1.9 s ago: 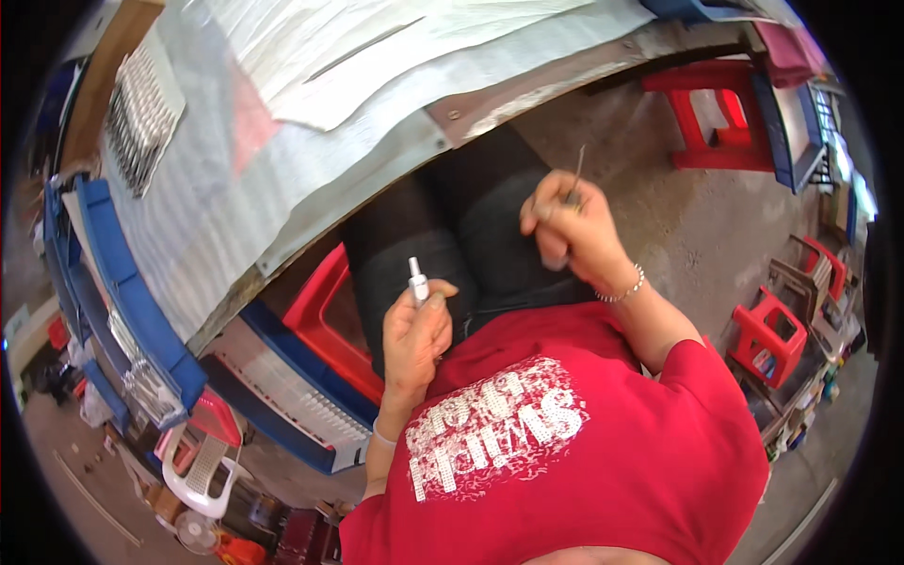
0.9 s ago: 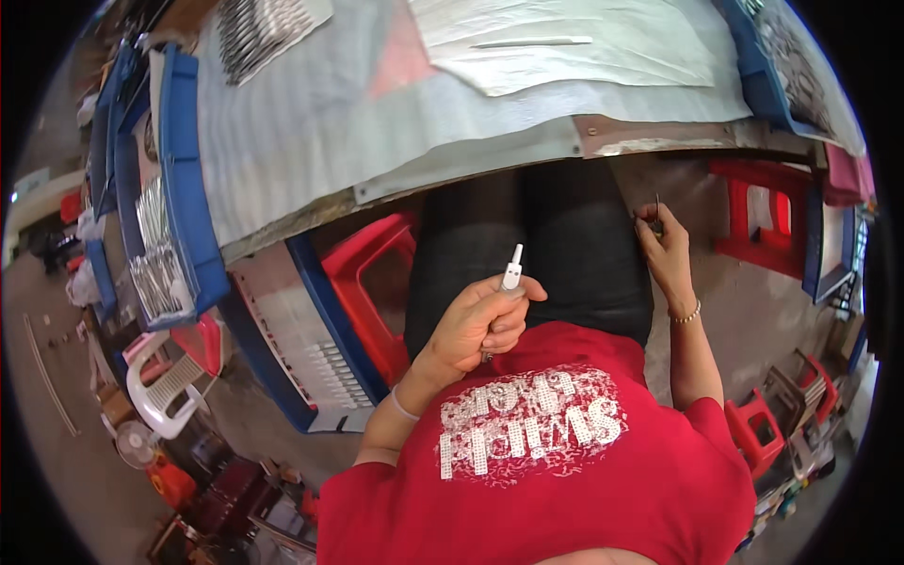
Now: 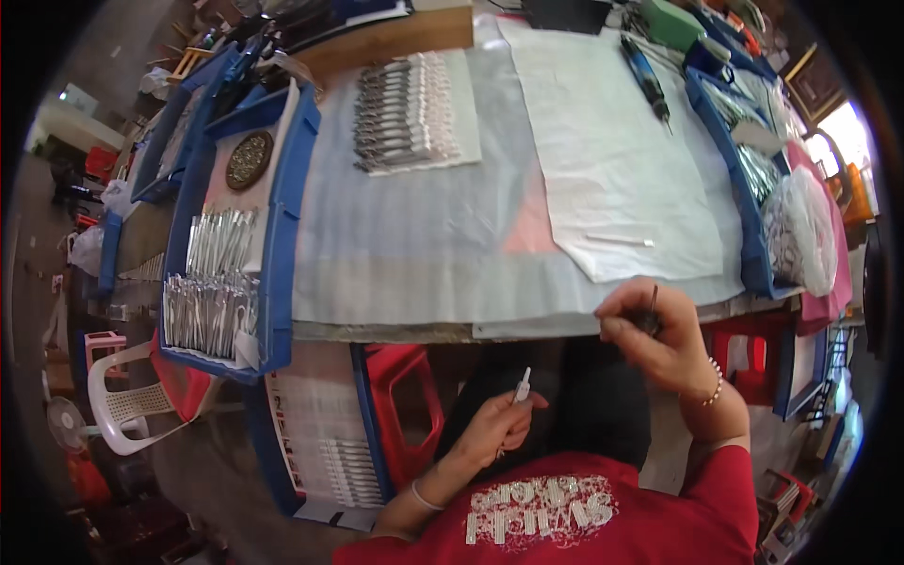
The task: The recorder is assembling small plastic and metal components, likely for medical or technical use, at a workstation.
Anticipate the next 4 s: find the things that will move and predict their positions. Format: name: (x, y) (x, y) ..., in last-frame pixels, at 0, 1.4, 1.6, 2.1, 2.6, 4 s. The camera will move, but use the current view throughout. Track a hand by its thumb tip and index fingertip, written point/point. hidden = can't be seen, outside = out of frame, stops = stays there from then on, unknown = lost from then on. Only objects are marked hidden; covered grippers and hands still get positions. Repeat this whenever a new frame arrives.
metal drafting compass with white head: (521, 393) (528, 385) (529, 382) (512, 389) (537, 391) (548, 415)
small screwdriver with gray wrapped handle: (651, 319) (239, 129) (233, 120) (547, 373) (577, 400) (579, 393)
left hand: (528, 401)/(541, 406) (537, 393)/(546, 394) (539, 393)/(548, 393) (519, 397)/(531, 398) (543, 404)/(552, 404) (551, 421)/(554, 421)
right hand: (600, 327)/(597, 316) (243, 138)/(247, 135) (235, 140)/(239, 134) (520, 387)/(526, 379) (553, 402)/(561, 394) (555, 404)/(549, 398)

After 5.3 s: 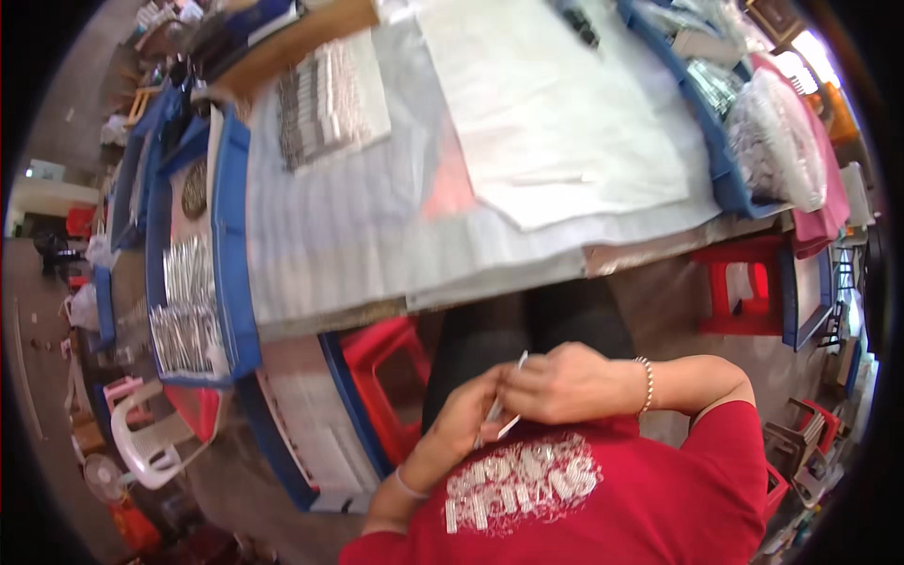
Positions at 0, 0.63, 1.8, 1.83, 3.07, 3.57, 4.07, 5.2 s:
metal drafting compass with white head: (503, 395) outside hidden hidden hidden hidden hidden hidden
small screwdriver with gray wrapped handle: (517, 417) outside hidden hidden (682, 378) (672, 534) (719, 489) (526, 530)
left hand: (495, 373)/(518, 377) (482, 349)/(482, 334) (360, 371)/(515, 358) (354, 389)/(535, 376) unknown
right hand: (531, 400)/(519, 387) outside (579, 297)/(567, 289) (573, 324)/(564, 315) (631, 359)/(634, 360) unknown

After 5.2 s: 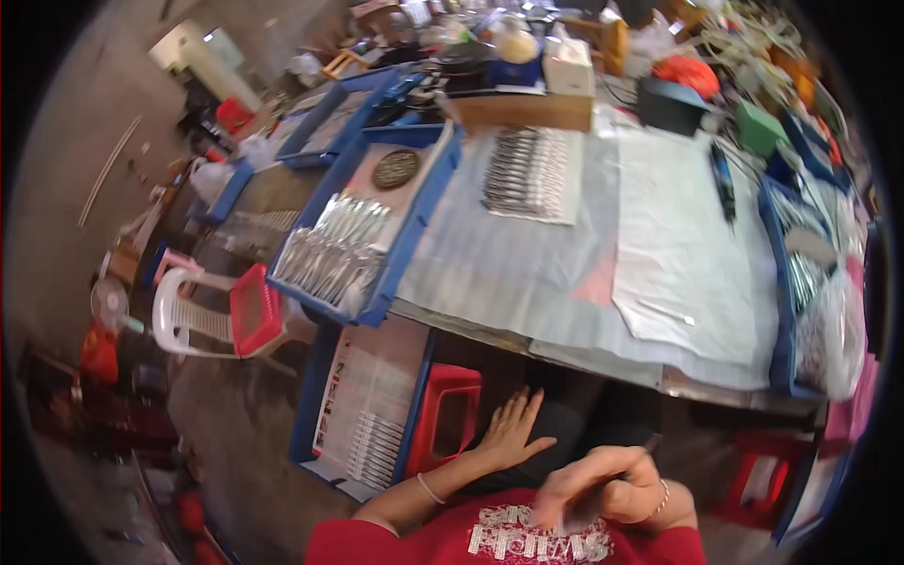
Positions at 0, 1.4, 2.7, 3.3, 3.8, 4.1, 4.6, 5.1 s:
small screwdriver with gray wrapped handle: (582, 511) (476, 411) (585, 443) (594, 442) (586, 449) (595, 453) (585, 451) (584, 456)
metal drafting compass with white head: hidden hidden hidden hidden (564, 324) (547, 428) (552, 440) (554, 442)
left hand: (554, 440)/(539, 389) (533, 441)/(534, 412) (544, 194)/(550, 187) (530, 123)/(536, 120) (552, 337)/(567, 334) (548, 429)/(563, 440) (555, 445)/(562, 456) (558, 447)/(552, 453)
right hand: (613, 496)/(560, 502) (488, 436)/(476, 406) (577, 452)/(578, 441) (583, 447)/(583, 441) (577, 459)/(585, 437) (589, 475)/(595, 445) (588, 477)/(589, 450) (589, 466)/(587, 447)

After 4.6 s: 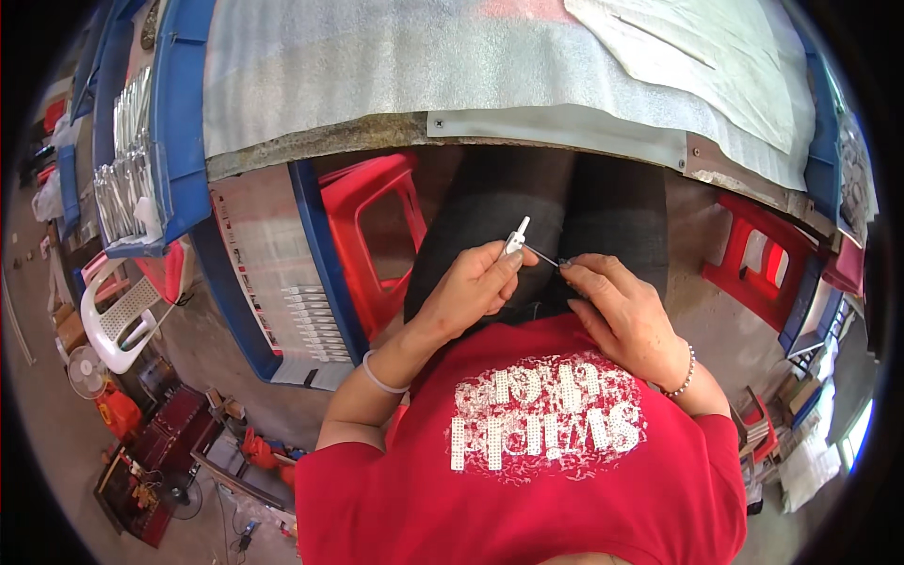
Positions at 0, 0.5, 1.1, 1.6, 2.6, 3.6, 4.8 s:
small screwdriver with gray wrapped handle: (566, 268) (565, 271) (555, 256) (553, 256) (548, 259) (551, 247) (549, 294)
metal drafting compass with white head: (511, 249) (514, 248) (513, 237) (513, 238) (503, 233) stops
left hand: (517, 256)/(532, 267) (522, 257)/(518, 263) (517, 247)/(510, 252) (516, 248)/(509, 249) (510, 244)/(513, 260) (514, 237)/(507, 244) (510, 243)/(511, 249)
right hand: (581, 305)/(573, 271) (576, 286)/(566, 255) (566, 283)/(543, 246) (561, 282)/(532, 240) (566, 299)/(554, 261) (561, 270)/(532, 232) (545, 324)/(519, 276)

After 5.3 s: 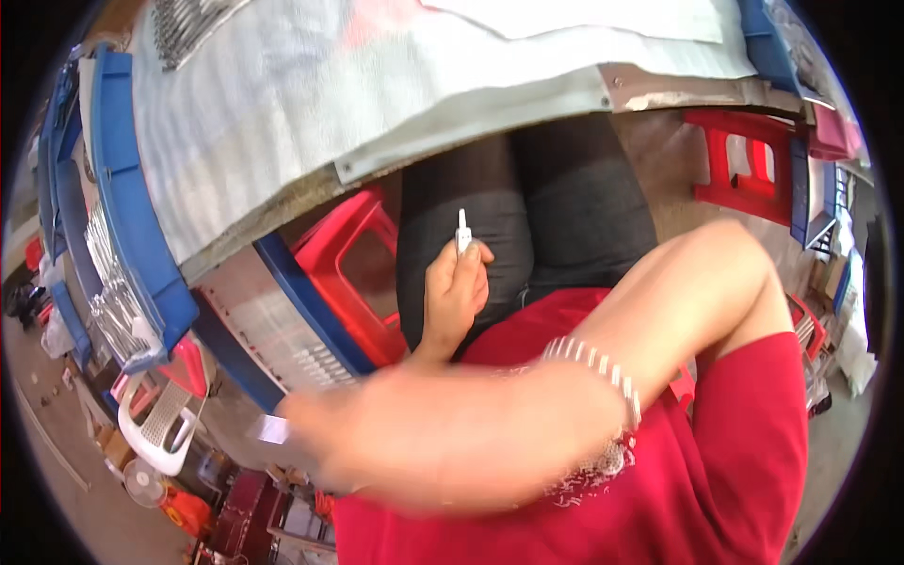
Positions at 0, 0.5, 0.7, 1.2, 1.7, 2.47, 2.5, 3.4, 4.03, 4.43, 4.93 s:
small screwdriver with gray wrapped handle: (299, 439) (529, 252) (529, 247) (524, 239) (510, 229) (512, 228) (514, 226) (525, 240) (508, 226) (536, 228) (512, 227)
metal drafting compass with white head: (463, 242) (484, 235) (487, 236) (482, 230) stops
left hand: (478, 243)/(490, 257) (495, 242)/(507, 257) (494, 244)/(506, 252) (492, 237)/(487, 243) (493, 237)/(487, 244) (499, 234)/(489, 240) (498, 234)/(489, 239) (490, 239)/(499, 248) (490, 235)/(491, 240) stops
right hand: (368, 428)/(357, 388) (554, 283)/(531, 246) (554, 276)/(532, 243) (525, 248)/(516, 234) (540, 253)/(508, 229) (526, 249)/(498, 226) (522, 246)/(498, 223) (551, 267)/(525, 242) (532, 247)/(514, 229) (522, 246)/(510, 230) (531, 247)/(506, 226)

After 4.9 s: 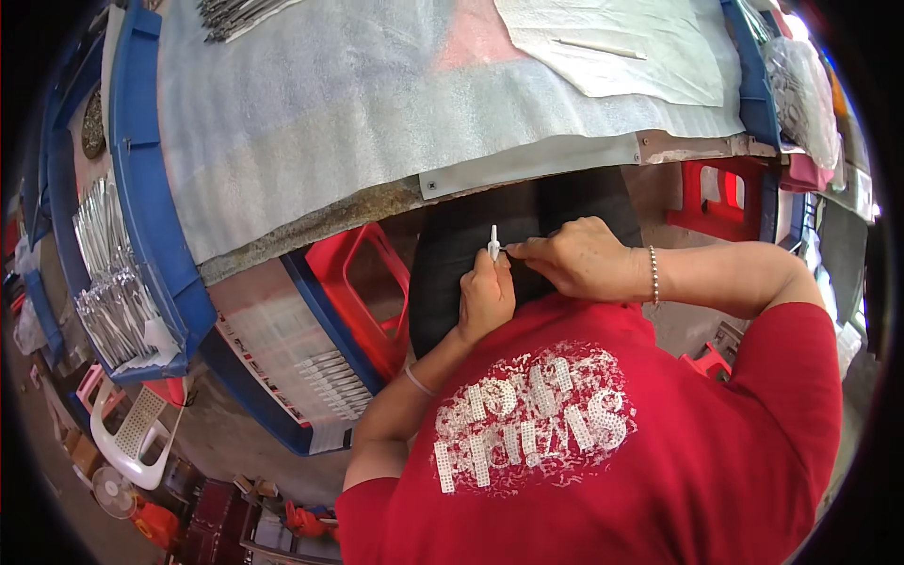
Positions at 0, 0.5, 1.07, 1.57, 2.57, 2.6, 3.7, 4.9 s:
small screwdriver with gray wrapped handle: (520, 251) (549, 241) (563, 251) (563, 251) (563, 251) (563, 251) (563, 251) (565, 274)
metal drafting compass with white head: (493, 250) (484, 254) (510, 272) (518, 276) (504, 267) (506, 266) (507, 289) (500, 270)
left hand: (502, 258)/(500, 262) (493, 259)/(506, 265) (514, 284)/(514, 275) (516, 283)/(518, 278) (499, 276)/(498, 266) (500, 278)/(499, 268) (502, 304)/(500, 293) (507, 272)/(520, 273)
right hand: (542, 269)/(518, 251) (557, 263)/(541, 241) (510, 307)/(523, 323) (511, 313)/(528, 327) (496, 305)/(505, 320) (496, 306)/(507, 320) (500, 331)/(514, 345) (586, 295)/(565, 271)

